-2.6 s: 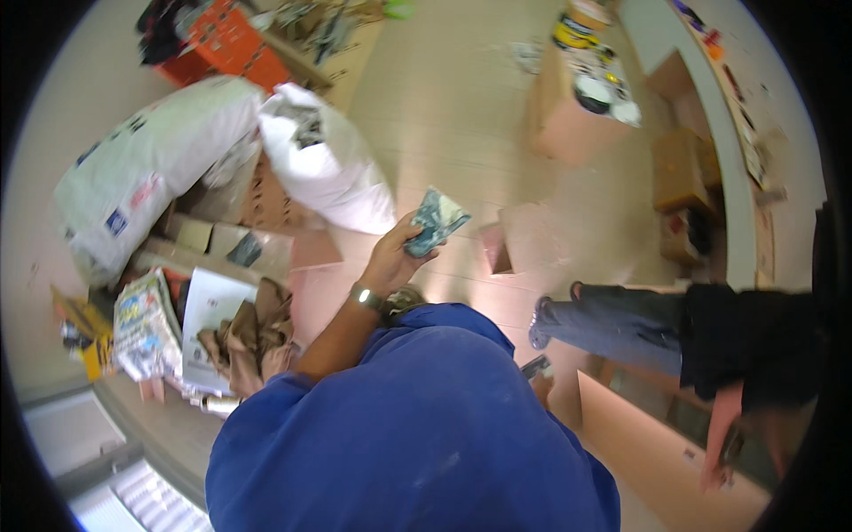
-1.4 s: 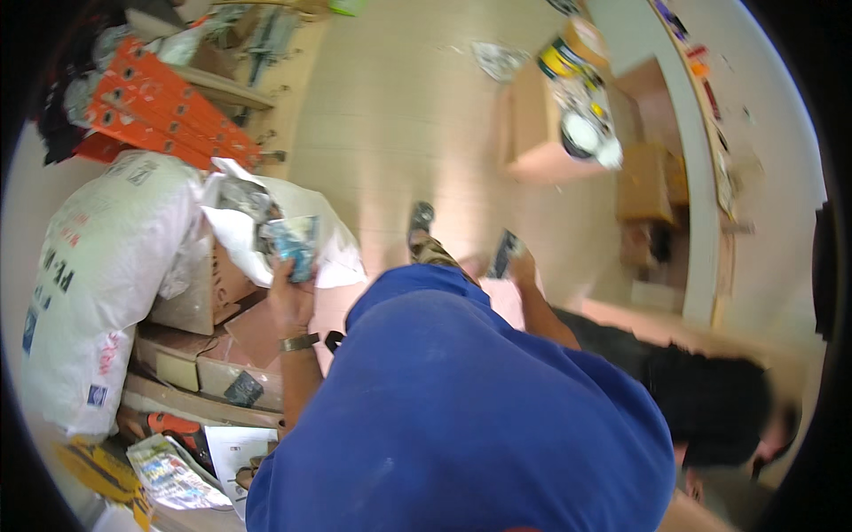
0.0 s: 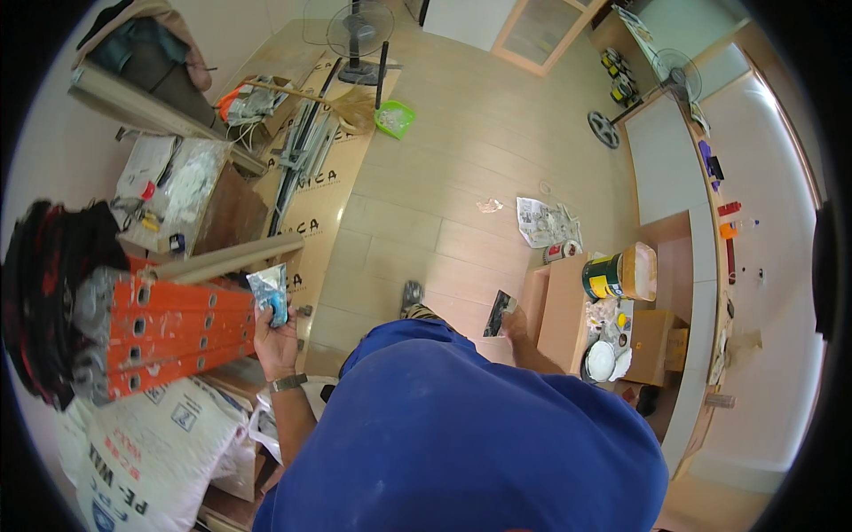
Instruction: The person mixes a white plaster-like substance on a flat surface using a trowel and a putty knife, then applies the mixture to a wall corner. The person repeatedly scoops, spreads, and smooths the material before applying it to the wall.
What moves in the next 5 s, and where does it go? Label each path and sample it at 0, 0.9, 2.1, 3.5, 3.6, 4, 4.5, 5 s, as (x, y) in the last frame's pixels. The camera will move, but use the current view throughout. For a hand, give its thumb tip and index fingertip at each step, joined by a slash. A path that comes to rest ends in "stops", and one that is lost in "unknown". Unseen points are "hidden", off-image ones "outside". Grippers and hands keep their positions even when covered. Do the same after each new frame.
plaster-stained metal putty knife: (270, 293) (234, 201) (201, 185) (212, 186) (207, 185) (199, 176) (206, 164) (205, 162)
dark scraper trowel with white grip: (499, 314) (339, 130) (206, 135) (199, 161) (201, 160) (174, 140) (174, 140) hidden
left hand: (271, 310)/(268, 292) (236, 214)/(235, 207) (211, 193)/(208, 190) (225, 191)/(223, 192) (220, 189)/(218, 191) (211, 180)/(210, 182) (243, 199)/(244, 202) (368, 209)/(372, 208)
right hand: (504, 310)/(508, 307) (357, 138)/(356, 135) (233, 141)/(223, 146) (200, 160)/(202, 161) (201, 156)/(201, 157) (210, 163)/(215, 169) (211, 164)/(215, 164) (224, 151)/(225, 149)

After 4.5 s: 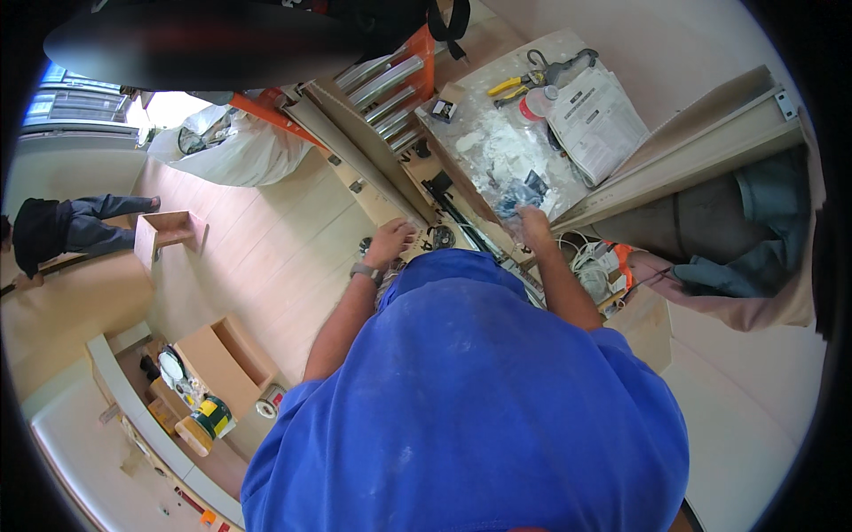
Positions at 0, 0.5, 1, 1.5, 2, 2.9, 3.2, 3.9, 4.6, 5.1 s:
left hand: (407, 227)/(412, 223) (340, 321)/(343, 324) (340, 346)/(339, 351) (344, 392)/(346, 393) (369, 401)/(372, 406) (346, 414)/(353, 417) (405, 402)/(415, 398) (402, 441)/(407, 443) (426, 457)/(429, 455) (423, 518)/(429, 514)
right hand: (513, 206)/(512, 209) (544, 221)/(547, 223) (481, 227)/(483, 233) (385, 239)/(391, 242) (312, 269)/(319, 269) (309, 239)/(313, 237) (259, 280)/(263, 278) (280, 359)/(281, 355) (314, 479)/(313, 475) (319, 473)/(319, 472)

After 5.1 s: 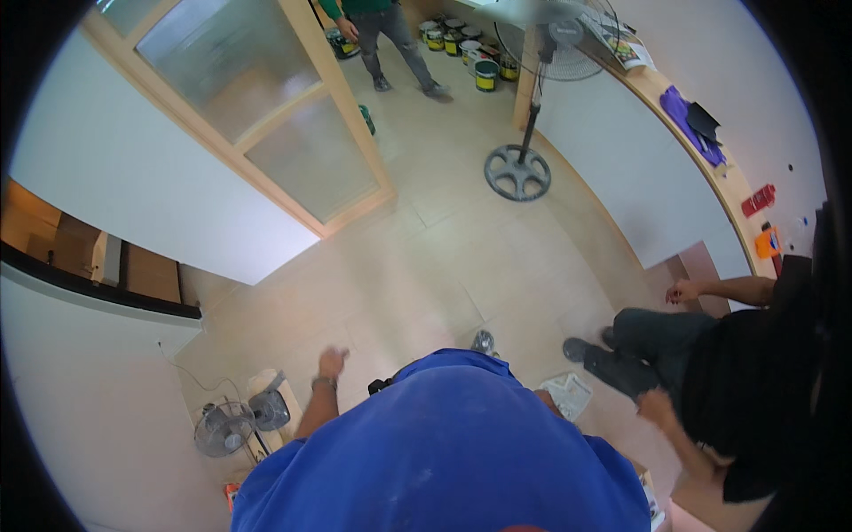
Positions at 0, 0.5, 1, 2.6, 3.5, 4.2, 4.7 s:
left hand: (351, 352)/(343, 355) (362, 354)/(363, 356) (316, 208)/(320, 213) (402, 179)/(401, 180) (387, 119)/(384, 124) (363, 104)/(364, 111) (379, 88)/(381, 91)
right hand: (524, 404)/(526, 400) (519, 276)/(522, 280) (483, 254)/(485, 256) (623, 263)/(616, 267) (484, 119)/(482, 121) (449, 52)/(449, 52) (410, 38)/(411, 39)

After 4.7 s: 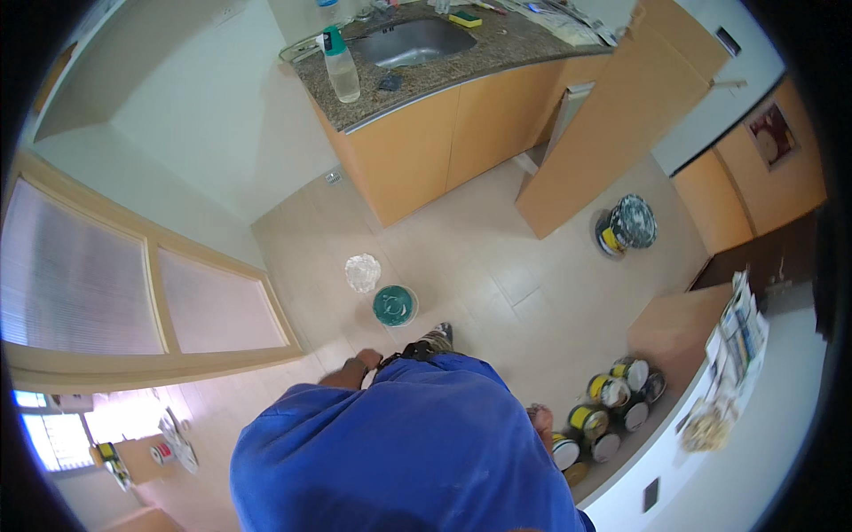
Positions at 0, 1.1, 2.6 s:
small dark square scraper blade: (390, 81) (390, 81) (363, 30)
left hand: (377, 366)/(377, 367) (445, 378)/(437, 377) (515, 308)/(517, 315)
right hand: (533, 406)/(530, 407) (456, 110)/(448, 106) (362, 40)/(365, 45)

